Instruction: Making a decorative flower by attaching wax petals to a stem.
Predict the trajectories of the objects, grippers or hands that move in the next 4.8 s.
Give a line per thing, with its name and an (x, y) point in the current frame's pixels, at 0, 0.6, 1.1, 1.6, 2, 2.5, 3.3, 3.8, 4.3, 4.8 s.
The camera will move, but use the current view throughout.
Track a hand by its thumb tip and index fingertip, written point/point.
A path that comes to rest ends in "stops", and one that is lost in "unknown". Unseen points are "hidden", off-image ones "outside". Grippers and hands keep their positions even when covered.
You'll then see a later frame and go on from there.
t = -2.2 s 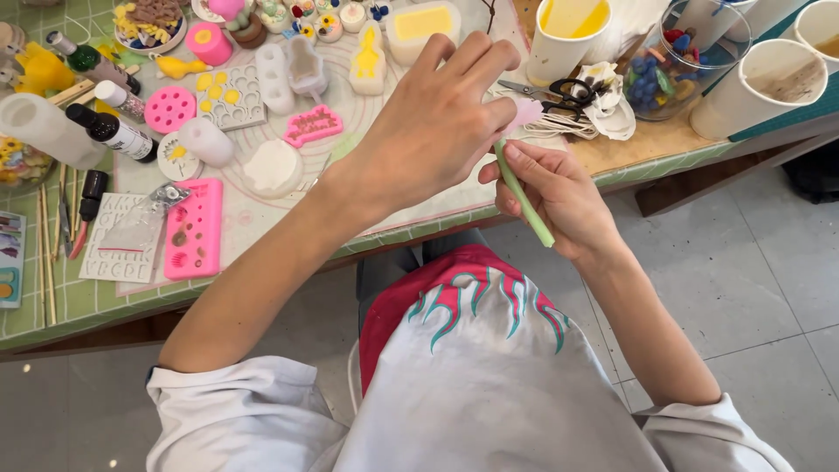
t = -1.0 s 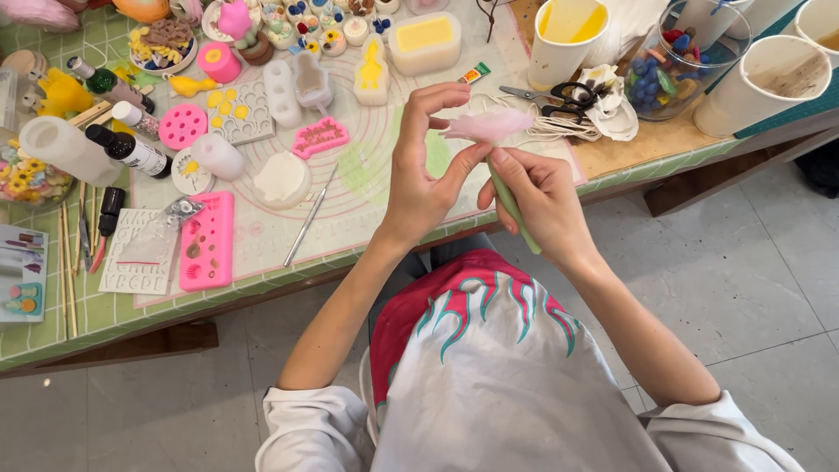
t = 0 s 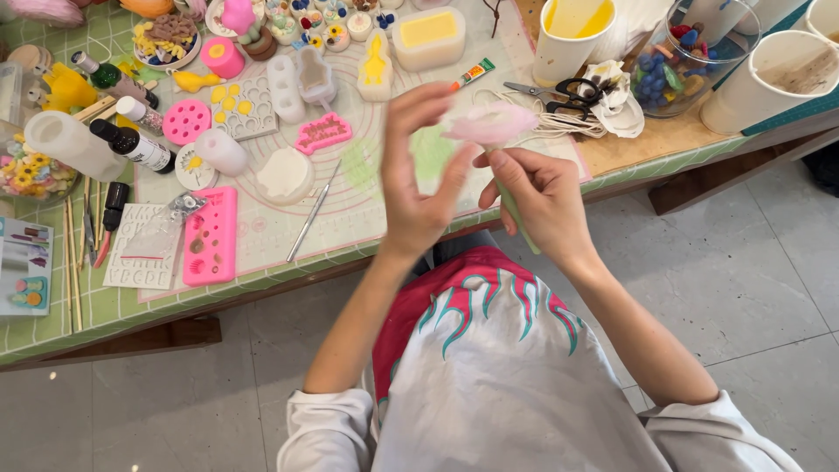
pink wax flower with green stem: (493, 138) (502, 133) (505, 129) (506, 127) (505, 133) (497, 128) (499, 127) (502, 131) (507, 126) (550, 122)
left hand: (478, 161)/(453, 118) (495, 195)/(484, 180) (492, 197)/(481, 178) (479, 197)/(469, 171) (428, 177)/(455, 153) (479, 207)/(474, 164) (464, 206)/(466, 158) (449, 206)/(467, 159) (498, 224)/(479, 160) (402, 163)/(402, 149)
right hand: (500, 157)/(478, 167) (514, 149)/(486, 164) (513, 142)/(486, 141) (518, 140)/(486, 137) (517, 140)/(490, 143) (505, 149)/(488, 137) (506, 149)/(498, 134) (505, 147)/(500, 136) (522, 142)/(496, 136) (560, 136)/(539, 133)

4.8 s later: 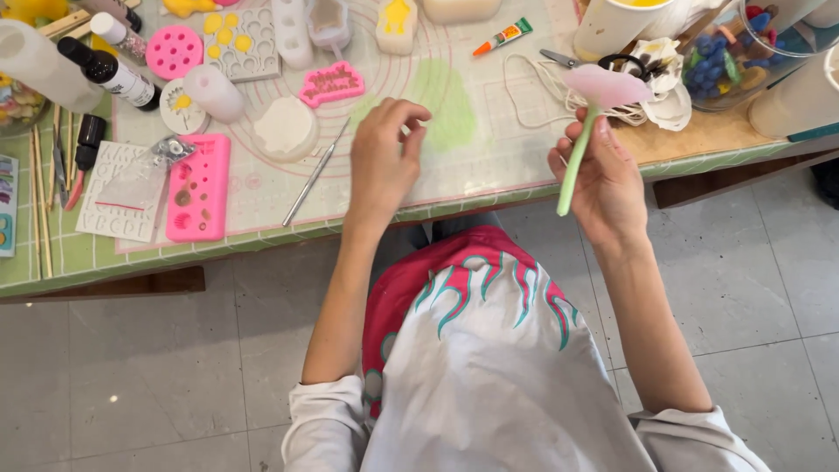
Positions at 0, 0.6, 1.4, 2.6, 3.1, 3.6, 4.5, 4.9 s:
pink wax flower with green stem: (596, 105) (592, 111) (631, 136) (578, 136) (575, 134) (580, 125) (573, 107) (575, 111)
left hand: (423, 132)/(426, 116) (483, 146)/(476, 138) (470, 139)/(472, 135) outside outside outside (565, 91)/(561, 78) (566, 95)/(566, 87)
right hand: (605, 122)/(581, 115) (603, 127)/(570, 118) (623, 165)/(620, 156) (593, 147)/(566, 149) (591, 144)/(565, 147) (594, 138)/(569, 141) (586, 126)/(558, 134) (591, 124)/(559, 135)

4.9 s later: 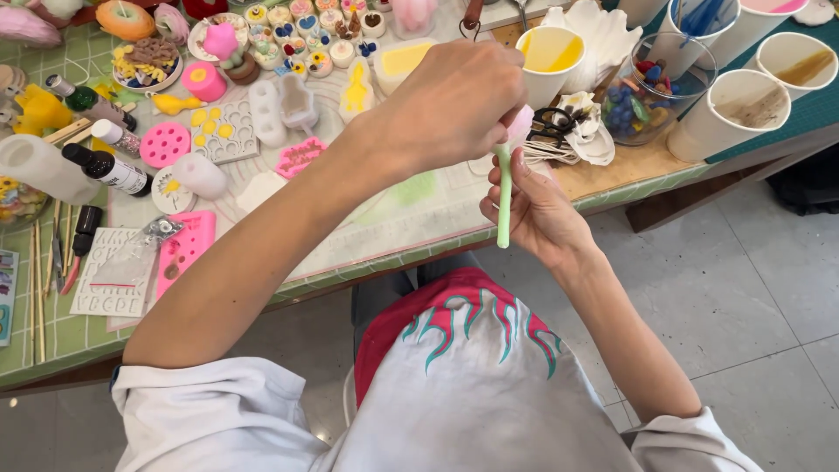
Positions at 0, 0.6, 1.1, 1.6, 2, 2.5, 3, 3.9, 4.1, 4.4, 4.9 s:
pink wax flower with green stem: (510, 142) (511, 144) (505, 174) (526, 169) (522, 171) (512, 141) (508, 142) (491, 145) stops
left hand: (493, 128)/(492, 121) (492, 131)/(492, 124) (496, 149)/(521, 113) (511, 141)/(549, 94) (516, 151)/(539, 107) (507, 166)/(517, 99) (506, 167)/(494, 92) (487, 163)/(482, 118) (486, 160)/(481, 112) (480, 169)/(473, 106) (474, 160)/(467, 122)
right hand: (524, 151)/(501, 163) (518, 156)/(497, 167) (517, 160)/(504, 168) (538, 146)/(518, 166) (529, 153)/(511, 164) (525, 152)/(510, 167) (526, 153)/(510, 168) (493, 175)/(473, 167) (497, 169)/(474, 164) (499, 168)/(473, 165) (485, 173)/(471, 166)

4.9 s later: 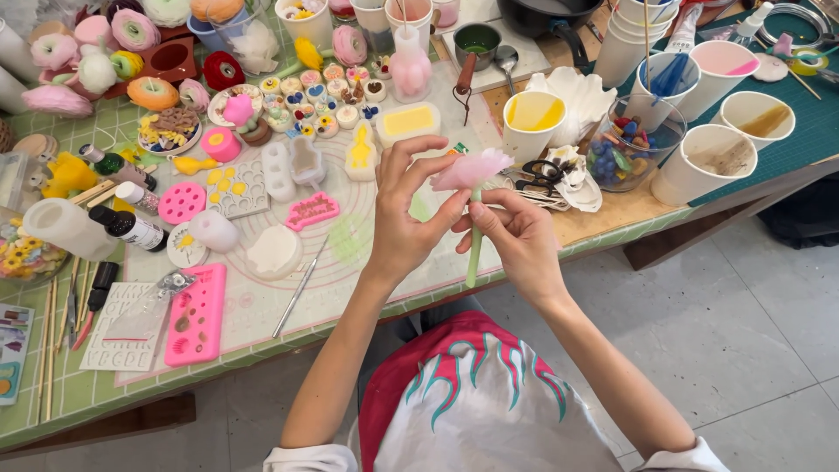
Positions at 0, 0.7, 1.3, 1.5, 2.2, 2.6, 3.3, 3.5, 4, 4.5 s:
pink wax flower with green stem: (475, 181) (473, 182) (472, 185) (482, 183) (480, 181) (477, 196) (472, 190) (483, 197) (484, 167) (430, 121)
left hand: (464, 197)/(456, 164) (464, 199)/(459, 163) (465, 197)/(464, 164) (468, 201)/(458, 153) (467, 197)/(443, 156) (471, 211)/(428, 145) (477, 241)/(490, 241) (477, 242)/(480, 223) (474, 235)/(476, 217) (440, 168)/(431, 158)
right hand: (475, 209)/(462, 203) (474, 209)/(462, 202) (474, 208)/(460, 203) (491, 199)/(467, 201) (493, 199)/(467, 207) (487, 208)/(465, 222) (472, 205)/(452, 192) (473, 212)/(465, 189) (488, 183)/(465, 187) (427, 137)/(417, 132)

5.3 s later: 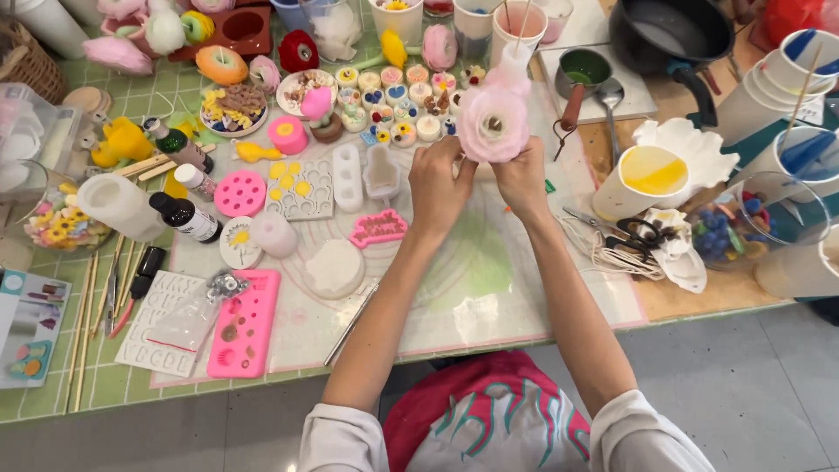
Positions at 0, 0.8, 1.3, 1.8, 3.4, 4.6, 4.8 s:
pink wax flower with green stem: (492, 135) (510, 142) (484, 141) (479, 138) (455, 135) (460, 162) (466, 146)
left hand: (477, 155)/(472, 151) (488, 165)/(478, 155) (463, 173)/(455, 168) (470, 167)/(458, 152) (414, 132)/(417, 129) unknown
right hand: (479, 143)/(475, 142) (493, 141)/(495, 123) (480, 151)/(460, 147) (470, 151)/(471, 146) (453, 144)/(431, 144) (461, 155)/(449, 152) (462, 149)/(448, 145)

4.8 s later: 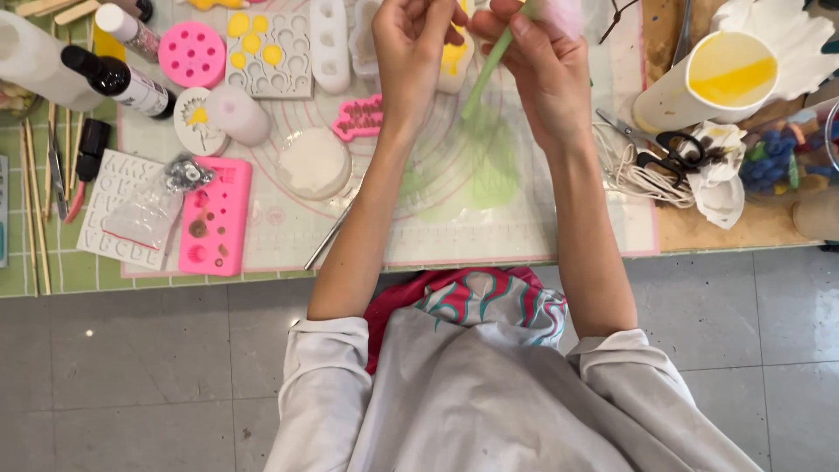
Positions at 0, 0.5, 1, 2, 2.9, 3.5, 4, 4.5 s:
pink wax flower with green stem: (528, 18) outside outside outside (607, 6) (614, 15) outside outside
left hand: outside/(451, 10) (527, 39)/(536, 45) (532, 52)/(547, 48) (530, 52)/(570, 78) (534, 73)/(568, 103) (539, 77)/(575, 108) (557, 59)/(577, 56) (502, 16)/(490, 22)
right hand: (522, 23)/(500, 12) (559, 14)/outside (567, 1)/outside (588, 6)/(546, 24) (604, 42)/(566, 26) (615, 48)/(578, 40) (595, 13)/(556, 19) outside

